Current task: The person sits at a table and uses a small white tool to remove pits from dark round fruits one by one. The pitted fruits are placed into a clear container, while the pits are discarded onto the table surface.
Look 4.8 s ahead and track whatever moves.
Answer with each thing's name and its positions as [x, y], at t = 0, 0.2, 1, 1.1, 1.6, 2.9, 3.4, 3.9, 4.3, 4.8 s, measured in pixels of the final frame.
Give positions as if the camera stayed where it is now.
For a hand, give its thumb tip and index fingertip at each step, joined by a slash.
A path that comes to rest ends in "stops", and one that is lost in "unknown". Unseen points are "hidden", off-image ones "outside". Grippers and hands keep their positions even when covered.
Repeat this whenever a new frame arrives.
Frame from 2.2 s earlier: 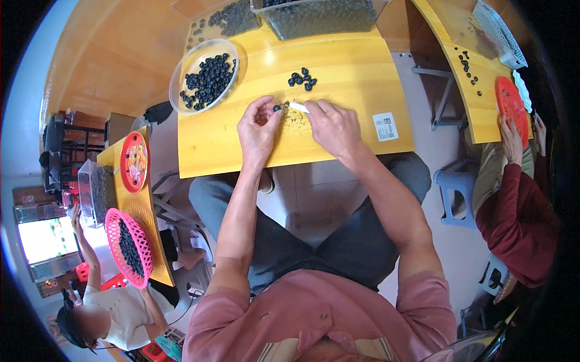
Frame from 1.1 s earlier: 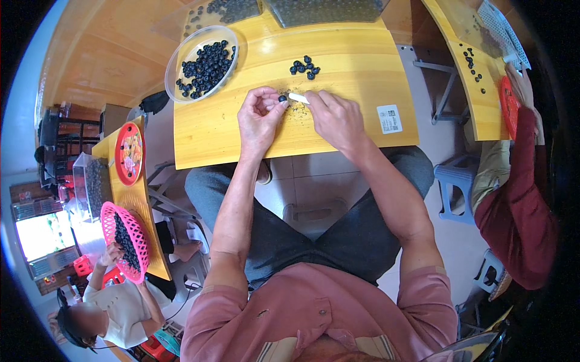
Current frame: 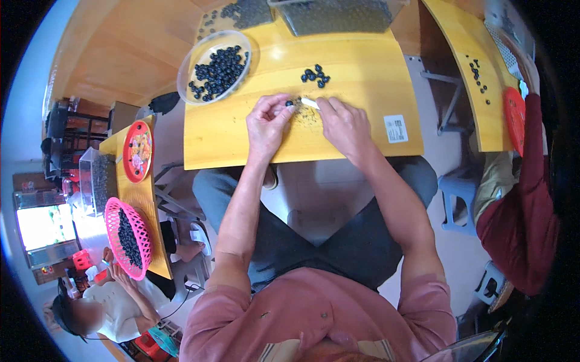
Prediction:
small white tool: [310, 103] [310, 103] [337, 85] [336, 85] [322, 96] [312, 110] [315, 105] [314, 106] [315, 106] [310, 111]
dark round fruit: [304, 79] [304, 79] [302, 75] [300, 74] [296, 106] stops
left hand: [292, 108]/[287, 96] [284, 104]/[281, 96] [301, 81]/[293, 71] [300, 81]/[292, 72] [299, 108]/[294, 100] [301, 111]/[296, 99] [298, 111]/[292, 97] [294, 110]/[294, 104] [294, 111]/[292, 101] [297, 112]/[291, 99]
right hand: [326, 113]/[323, 107] [326, 112]/[322, 106] [338, 92]/[340, 86] [337, 92]/[339, 85] [327, 104]/[328, 98] [326, 118]/[322, 109] [326, 115]/[324, 107] [324, 115]/[324, 108] [322, 115]/[323, 107] [324, 118]/[324, 115]

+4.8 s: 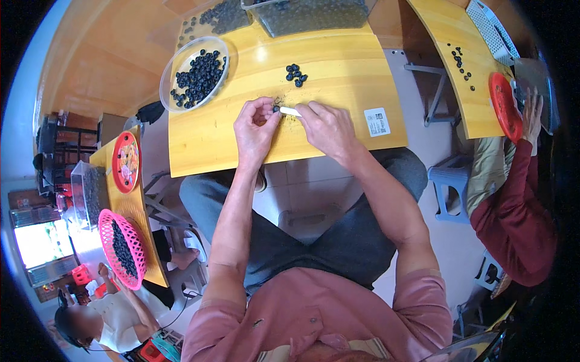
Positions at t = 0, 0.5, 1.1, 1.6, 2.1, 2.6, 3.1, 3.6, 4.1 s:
small white tool: [290, 111] [292, 107] [329, 77] [328, 77] [321, 80] [310, 95] [298, 107] [297, 109] [300, 103]
dark round fruit: [275, 109] [270, 107] [216, 66] hidden hidden hidden hidden hidden hidden
dark round fruit: [290, 77] [290, 77] [290, 77] [289, 75] [275, 91] [275, 104] [281, 106] stops
left hand: [278, 114]/[271, 101] [274, 112]/[270, 101] [224, 75]/[219, 62] [287, 80]/[277, 70] [274, 95]/[270, 83] [275, 107]/[273, 98] [285, 110]/[276, 95] [286, 111]/[276, 95] [281, 110]/[276, 98]
right hand: [304, 117]/[304, 114] [303, 113]/[301, 106] [327, 82]/[328, 78] [326, 82]/[328, 76] [322, 86]/[322, 79] [311, 102]/[312, 95] [307, 115]/[306, 105] [306, 117]/[305, 106] [309, 112]/[309, 102]

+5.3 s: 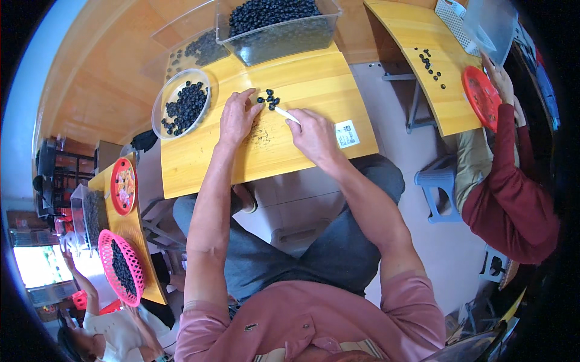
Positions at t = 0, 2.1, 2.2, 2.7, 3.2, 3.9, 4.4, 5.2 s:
small white tool: [286, 115] [280, 123] [280, 122] [292, 114] [299, 105] [282, 122] [277, 128] [280, 123]
dark round fruit: [260, 100] [261, 126] [261, 126] hidden hidden hidden hidden hidden
dark round fruit: [272, 107] [272, 107] [272, 107] [272, 107] [270, 105] [258, 125] stops
left hand: [260, 106]/[253, 92] [265, 130]/[259, 121] [263, 130]/[260, 123] [191, 101]/[185, 96] [276, 109]/[262, 103] [263, 128]/[258, 117] stops
right hand: [289, 122]/[291, 113] [289, 130]/[287, 121] [288, 130]/[287, 122] [293, 120]/[293, 111] [299, 110]/[300, 103] [288, 130]/[286, 120] [286, 134]/[284, 126] [289, 130]/[287, 122]

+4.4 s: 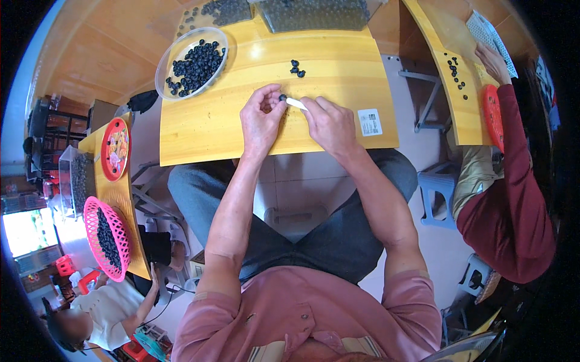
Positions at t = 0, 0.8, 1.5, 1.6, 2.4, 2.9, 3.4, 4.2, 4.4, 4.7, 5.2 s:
small white tool: [296, 103] [300, 98] [301, 99] [300, 100] [296, 102] [304, 97] [334, 80] [322, 84] [315, 89] [301, 95] [293, 91]
dark round fruit: [283, 98] [280, 98] [280, 97] [279, 97] [283, 98] [271, 95] hidden hidden hidden hidden hidden
dark round fruit: [295, 70] [295, 70] [295, 70] [295, 70] [295, 70] [295, 70] [295, 70] [281, 84] [272, 94] [275, 97] [268, 91]
left hand: [285, 102]/[277, 87] [284, 102]/[278, 90] [282, 101]/[279, 91] [281, 102]/[279, 92] [283, 103]/[277, 86] [264, 97]/[264, 89] [268, 68]/[268, 55] [280, 90]/[277, 82] [273, 99]/[270, 91] [272, 102]/[269, 96] [261, 95]/[260, 87]
right hand: [305, 111]/[304, 102] [309, 107]/[309, 99] [308, 108]/[308, 99] [307, 109]/[307, 99] [305, 112]/[305, 101] [310, 105]/[310, 96] [330, 85]/[331, 76] [321, 90]/[323, 82] [316, 94]/[316, 85] [308, 105]/[307, 95] [301, 103]/[303, 96]

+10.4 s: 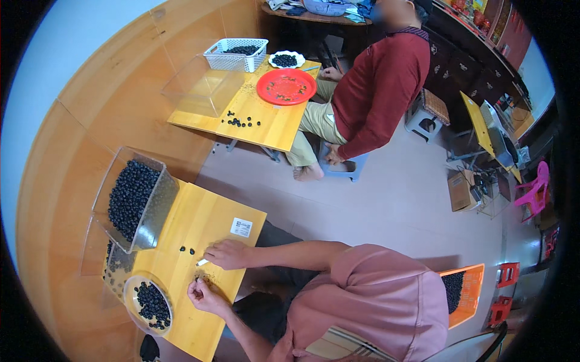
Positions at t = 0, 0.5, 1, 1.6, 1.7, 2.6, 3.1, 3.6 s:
small white tool: [203, 262] [207, 261] [214, 267] [213, 263] [213, 262] [212, 263] stops
dark round fruit: [197, 280] [199, 276] [208, 271] [208, 272] [207, 273] [207, 278] [206, 273] [208, 272]
left hand: [199, 280]/[197, 281] [202, 279]/[198, 277] [211, 272]/[201, 271] stops

